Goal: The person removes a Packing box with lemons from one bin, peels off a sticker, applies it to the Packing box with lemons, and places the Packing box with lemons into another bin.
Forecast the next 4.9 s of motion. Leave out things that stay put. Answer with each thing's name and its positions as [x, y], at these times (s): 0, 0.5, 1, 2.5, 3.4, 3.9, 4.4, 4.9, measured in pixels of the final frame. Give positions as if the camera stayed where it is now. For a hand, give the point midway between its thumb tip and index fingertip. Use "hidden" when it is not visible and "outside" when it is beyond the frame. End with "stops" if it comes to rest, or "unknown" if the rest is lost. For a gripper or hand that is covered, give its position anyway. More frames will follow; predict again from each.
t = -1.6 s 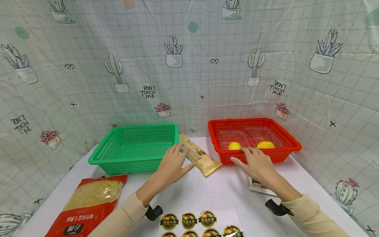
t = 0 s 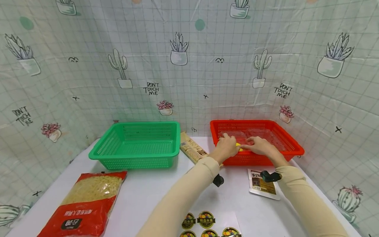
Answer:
clear plastic box with lemon: [235, 141] [236, 139] [237, 139] [234, 134] [221, 140] [213, 144] [205, 150] [201, 156]
left hand: [236, 144] [239, 147] [240, 148] [227, 125] [207, 136] [199, 140] [192, 146] [185, 151]
right hand: [244, 143] [243, 144] [243, 145] [245, 132] [234, 124] [227, 127] [222, 133] [222, 139]

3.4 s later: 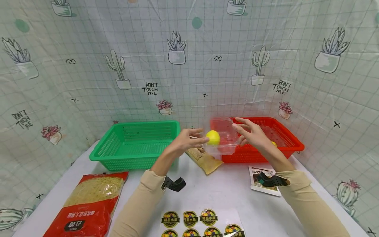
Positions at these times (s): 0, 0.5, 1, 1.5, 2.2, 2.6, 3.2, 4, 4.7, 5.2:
clear plastic box with lemon: [220, 138] [213, 143] [205, 149] [201, 155] [197, 163] [194, 169] [192, 175] [190, 181] stops
left hand: [207, 135] [199, 139] [192, 145] [185, 150] [176, 154] [172, 156] [171, 161] [172, 165] stops
right hand: [234, 122] [227, 125] [221, 131] [222, 137] [224, 155] [218, 162] [216, 173] [214, 178] [214, 178] [217, 181]

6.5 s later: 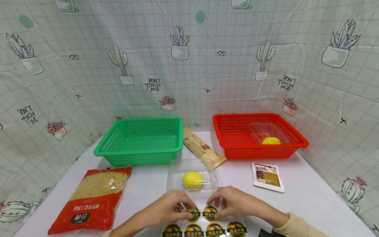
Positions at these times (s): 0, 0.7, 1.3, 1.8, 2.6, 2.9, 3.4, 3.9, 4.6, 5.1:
round black and gold fruit sticker: [210, 213] [210, 213] [210, 213] [211, 214] [214, 205] [213, 192] [208, 180] [202, 171] [196, 168] [193, 168]
left hand: [196, 211] [195, 216] [195, 216] [195, 216] [196, 214] [198, 207] [197, 181] [195, 168] [191, 166] [190, 166]
right hand: [212, 210] [212, 211] [214, 210] [216, 209] [216, 198] [214, 186] [208, 173] [201, 165] [195, 162] [195, 162]

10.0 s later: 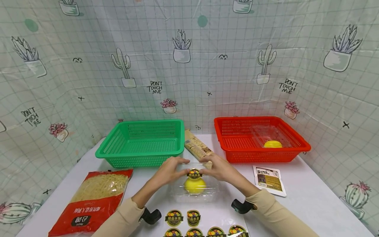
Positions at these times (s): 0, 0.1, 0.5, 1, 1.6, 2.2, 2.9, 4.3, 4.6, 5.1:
left hand: [192, 165] [192, 165] [193, 164] [191, 165] [193, 169] [193, 167] [193, 165] [177, 161] [177, 164] [177, 165]
right hand: [200, 166] [200, 166] [198, 166] [200, 166] [198, 170] [200, 168] [199, 166] [218, 169] [216, 178] [217, 182]

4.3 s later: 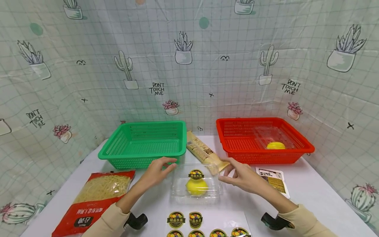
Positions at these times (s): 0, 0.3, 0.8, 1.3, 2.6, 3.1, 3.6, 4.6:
clear plastic box with lemon: [196, 183] [196, 183] [196, 184] [196, 182] [192, 160] [189, 153] [180, 144] [171, 138]
round black and gold fruit sticker: [196, 174] [196, 174] [196, 175] [196, 173] [191, 151] [187, 143] [181, 135] [170, 128]
left hand: [179, 163] [178, 166] [179, 166] [178, 165] [169, 149] [167, 146] [165, 142] [161, 137]
right hand: [220, 170] [218, 180] [219, 184] [219, 183] [218, 158] [212, 141] [202, 129] [187, 122]

